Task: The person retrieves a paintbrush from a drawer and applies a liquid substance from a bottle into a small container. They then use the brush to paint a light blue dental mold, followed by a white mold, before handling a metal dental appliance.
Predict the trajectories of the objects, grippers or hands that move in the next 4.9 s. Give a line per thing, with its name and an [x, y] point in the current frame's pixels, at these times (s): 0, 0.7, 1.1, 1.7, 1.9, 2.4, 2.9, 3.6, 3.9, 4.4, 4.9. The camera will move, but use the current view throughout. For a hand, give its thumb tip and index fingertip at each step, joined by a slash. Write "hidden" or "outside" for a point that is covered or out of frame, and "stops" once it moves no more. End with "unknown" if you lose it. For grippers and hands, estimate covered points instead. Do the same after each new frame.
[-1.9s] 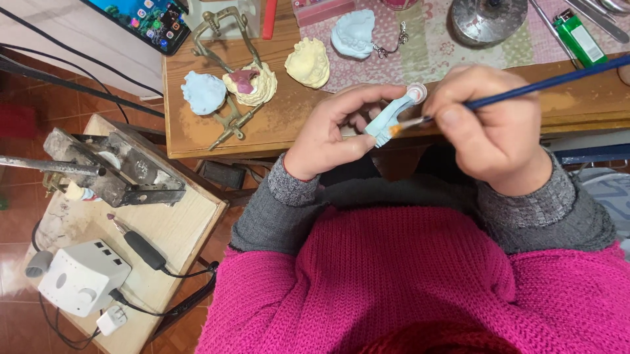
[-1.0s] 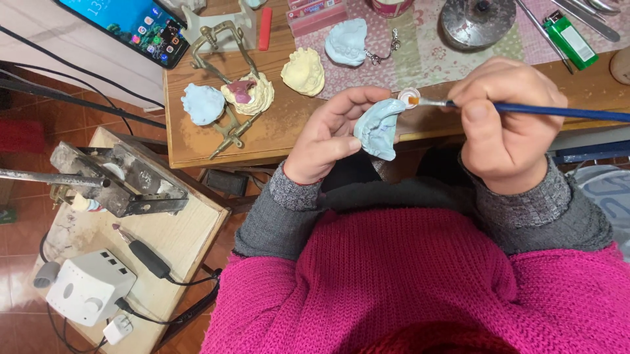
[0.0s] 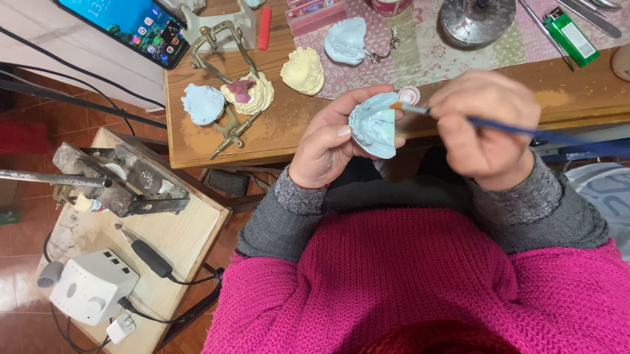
blue-handled paintbrush: [512, 130] [480, 152] [486, 152] [516, 148] [501, 166] [521, 153] [512, 106] [496, 114] [553, 145] outside outside
light blue dental mold with pen marks: [374, 125] [377, 120] [374, 122] [376, 118] [382, 118] [378, 115] [361, 107] [370, 100] [389, 106] stops
small white bottle cap: [408, 95] [408, 95] [408, 95] [408, 95] [408, 95] [408, 95] [408, 95] [465, 106] [510, 134] [536, 135] [569, 143]
left hand: [347, 129]/[384, 86] [353, 129]/[376, 85] [348, 130]/[375, 86] [360, 146]/[359, 85] [370, 147]/[362, 91] [367, 144]/[354, 87] [365, 135]/[349, 81] [364, 130]/[343, 85] [464, 143]/[474, 102] [504, 128]/[520, 120] [538, 143]/[552, 123]
right hand: [449, 111]/[451, 105] [423, 132]/[420, 120] [430, 125]/[429, 117] [464, 134]/[459, 122] [431, 147]/[429, 140] [458, 129]/[458, 126] [481, 84]/[476, 79] [448, 118]/[484, 106] [484, 139]/[550, 131] outside [616, 189]/[626, 179]

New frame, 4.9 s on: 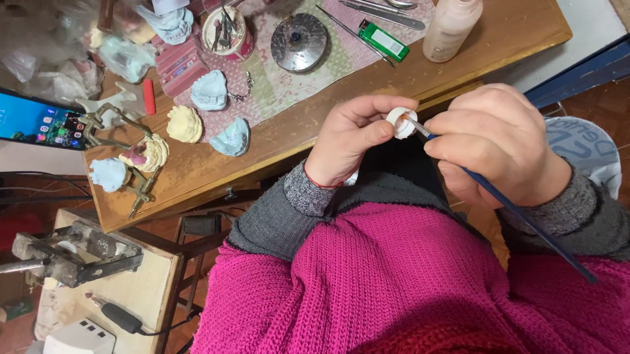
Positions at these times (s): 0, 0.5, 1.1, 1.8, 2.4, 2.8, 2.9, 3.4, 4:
blue-handled paintbrush: [497, 195] [509, 118] [586, 45] outside outside [507, 32] [487, 31] [453, 90] [428, 130]
small white bottle cap: [402, 122] [398, 125] [394, 107] [500, 42] [501, 44] [445, 40] [424, 37] [380, 75] [342, 127]
translucent plastic bottle: [451, 28] [451, 28] [451, 28] [451, 28] [451, 28] [451, 28] [461, 15] [434, 73] [392, 121]
left hand: [392, 126]/[410, 104] [391, 140]/[402, 103] [394, 125]/[397, 82] [499, 70]/[500, 28] [498, 73]/[500, 33] [445, 68]/[446, 25] [426, 64]/[422, 20] [385, 83]/[379, 58] [353, 133]/[347, 99]
right hand: [436, 151]/[433, 143] [462, 131]/[451, 122] [578, 45]/[569, 37] outside/[582, 0] outside [458, 40]/[511, 13] [437, 38]/[491, 18] [415, 83]/[444, 84] [377, 150]/[416, 114]

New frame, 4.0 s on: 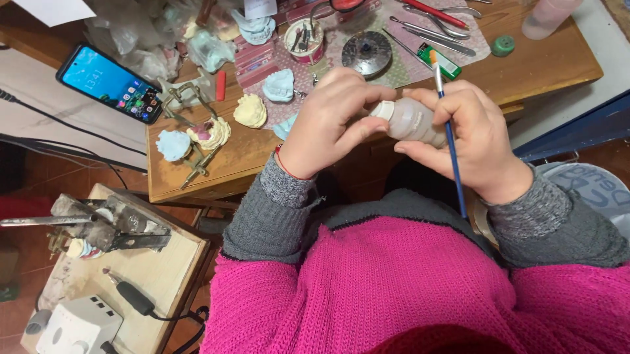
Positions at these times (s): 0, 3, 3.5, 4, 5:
blue-handled paintbrush: [449, 133] [548, 111] [490, 42] [450, 61] [450, 61]
right hand: [401, 148]/[441, 117] [541, 133]/[553, 86] [496, 62]/[495, 61] [457, 89]/[444, 83] [386, 106]/[386, 101]

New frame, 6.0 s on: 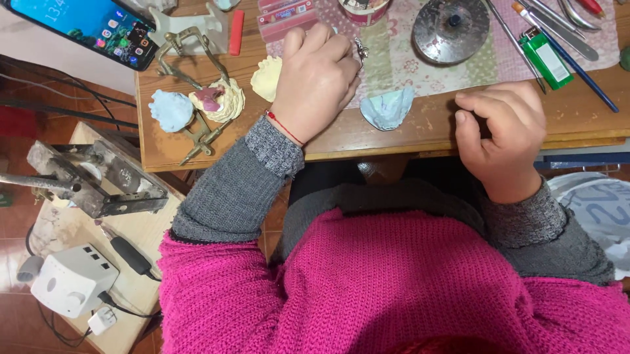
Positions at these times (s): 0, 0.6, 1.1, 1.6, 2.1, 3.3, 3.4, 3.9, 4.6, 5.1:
metal partial denture framework: [360, 51] [373, 69] [367, 70] [367, 70] [367, 70] [398, 75] [400, 76] [428, 78] [431, 86] [435, 94]
pink tub of small tools: [364, 8] [364, 8] [364, 8] outside [390, 6] [374, 11] stops
left hand: [355, 74]/[349, 72] [347, 69]/[350, 68] [347, 79]/[348, 76] [391, 18]/outside [392, 39]/outside [360, 76]/[358, 69] [381, 78]/[378, 73] [403, 89]/[410, 86] [404, 98]/[405, 86] [402, 95]/[414, 84]
right hand: [461, 108]/[463, 103] [459, 106]/[460, 102] [459, 105]/[460, 100] [451, 80]/[459, 78] [446, 88]/[456, 55] [473, 82]/[473, 81] [462, 84]/[464, 74] [442, 78]/[454, 71] [442, 87]/[454, 79] [441, 98]/[453, 91]

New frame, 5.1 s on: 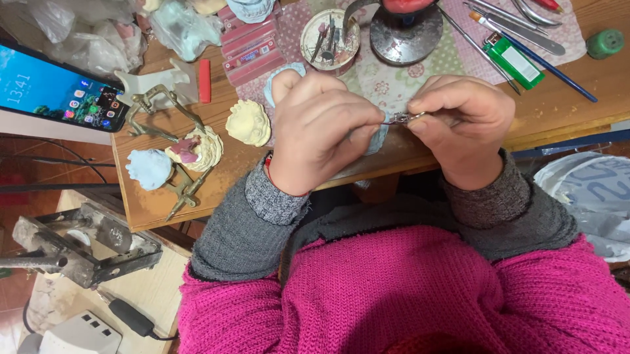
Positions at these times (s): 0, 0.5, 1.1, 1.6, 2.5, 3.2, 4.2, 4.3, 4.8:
metal partial denture framework: [402, 118] [400, 122] [399, 128] [398, 97] [399, 97] [402, 95] [391, 104] stops
left hand: [370, 124]/[377, 116] [364, 125]/[374, 121] [361, 133]/[378, 124] [368, 107]/[380, 87] [372, 118]/[382, 85] [365, 112]/[361, 96] [371, 119]/[371, 105] stops
right hand: [409, 118]/[419, 109] [414, 110]/[415, 112] [411, 117]/[416, 107] [426, 92]/[426, 96] [431, 96]/[430, 104] [436, 97]/[433, 101] [412, 100]/[409, 101] stops

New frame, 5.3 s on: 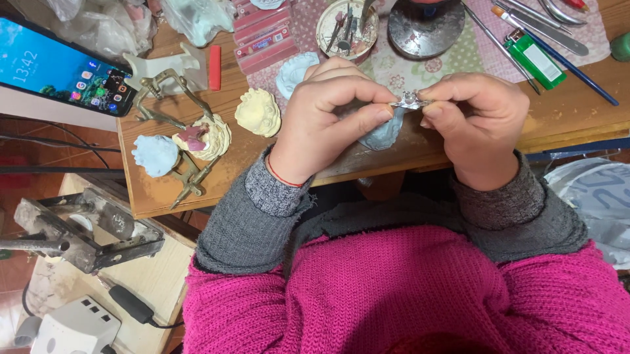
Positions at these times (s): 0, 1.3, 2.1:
metal partial denture framework: [409, 101] [400, 99] [391, 109]
right hand: [428, 102]/[430, 105] [431, 102]/[431, 99] [404, 118]/[413, 109]

